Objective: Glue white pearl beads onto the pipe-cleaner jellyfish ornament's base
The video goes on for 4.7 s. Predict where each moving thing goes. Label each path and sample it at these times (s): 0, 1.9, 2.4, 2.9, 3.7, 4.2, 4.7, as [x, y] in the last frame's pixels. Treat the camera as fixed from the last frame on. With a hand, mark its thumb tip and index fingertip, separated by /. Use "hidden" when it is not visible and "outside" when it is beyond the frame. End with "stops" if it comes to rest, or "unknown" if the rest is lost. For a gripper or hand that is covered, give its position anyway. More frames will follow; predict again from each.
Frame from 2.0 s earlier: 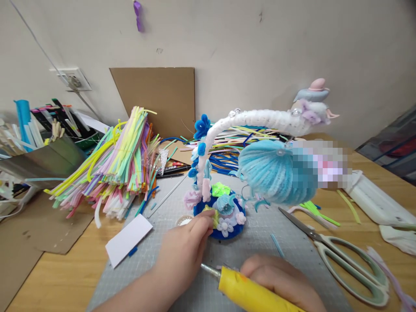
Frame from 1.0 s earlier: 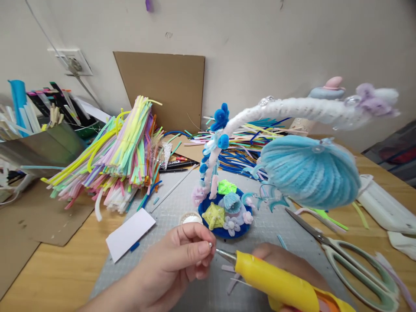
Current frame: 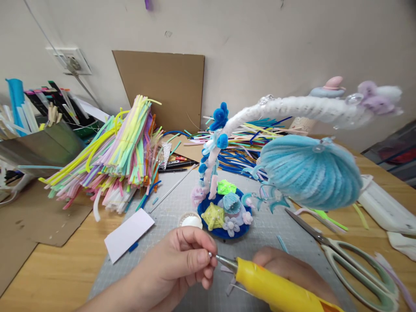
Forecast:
yellow hot glue gun: [283, 290] hidden hidden [279, 296] outside outside outside
left hand: [214, 255]/[213, 252] [217, 262]/[210, 257] [215, 260]/[209, 255] [211, 249]/[206, 245] [211, 205]/[210, 201] [220, 210]/[231, 216] [216, 201]/[221, 211]

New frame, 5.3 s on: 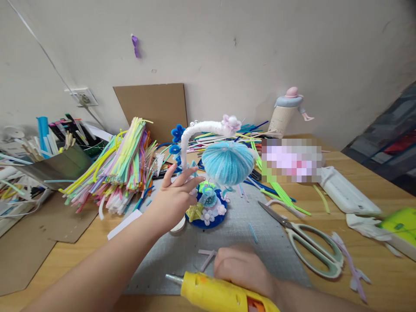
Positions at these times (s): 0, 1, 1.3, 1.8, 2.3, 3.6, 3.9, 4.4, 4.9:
left hand: [191, 197]/[195, 210] [195, 196]/[195, 207] [195, 196]/[195, 207] [194, 195]/[195, 207] [186, 197]/[191, 203] [192, 198]/[194, 206] [189, 197]/[194, 202] [184, 203]/[193, 206] [184, 203]/[193, 207]
right hand: [225, 305]/[227, 297] [222, 298]/[227, 297] [224, 302]/[228, 298] [225, 300]/[228, 296] [222, 300]/[226, 298] [225, 306]/[222, 298] stops

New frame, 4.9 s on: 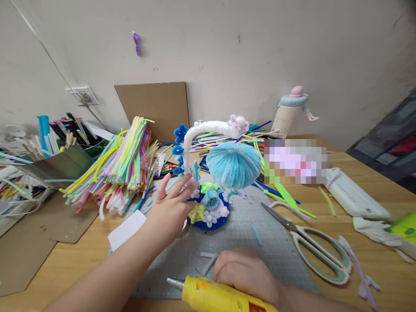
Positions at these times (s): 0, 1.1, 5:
yellow hot glue gun: [227, 299] [227, 300] [226, 225]
left hand: [186, 205]/[195, 208] [187, 207]/[198, 209] [184, 219]/[195, 205]
right hand: [228, 311]/[223, 305] [226, 310]/[225, 302] [214, 224]/[213, 219]

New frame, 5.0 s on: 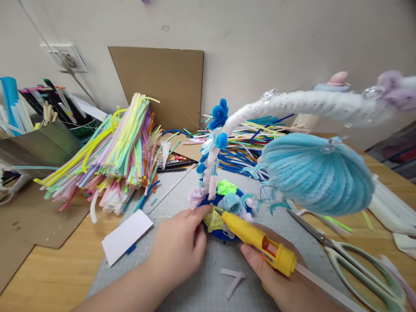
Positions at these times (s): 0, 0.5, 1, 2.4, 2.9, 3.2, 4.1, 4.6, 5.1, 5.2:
yellow hot glue gun: [261, 243] [265, 248] [268, 255] [254, 243] [268, 239] [257, 245] [255, 245] [254, 246] [252, 244] [255, 243]
left hand: [200, 226]/[212, 208] [199, 228]/[210, 210] [221, 274]/[234, 242] [236, 269]/[235, 264] [216, 254]/[219, 266] [242, 263]/[239, 266] [240, 258]/[230, 264] [242, 261]/[235, 266] [240, 262]/[239, 268] [242, 269]/[245, 272]

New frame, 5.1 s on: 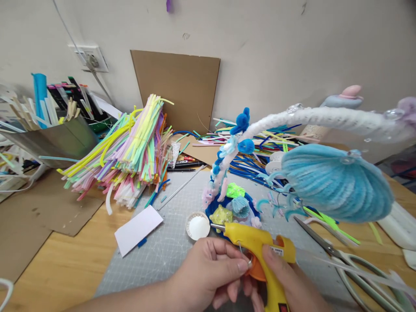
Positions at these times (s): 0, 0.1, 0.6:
left hand: [254, 260]/[250, 267] [256, 266]/[255, 271] [192, 220]/[196, 220]
right hand: [256, 243]/[245, 288] [259, 240]/[250, 285] [262, 247]/[247, 266]

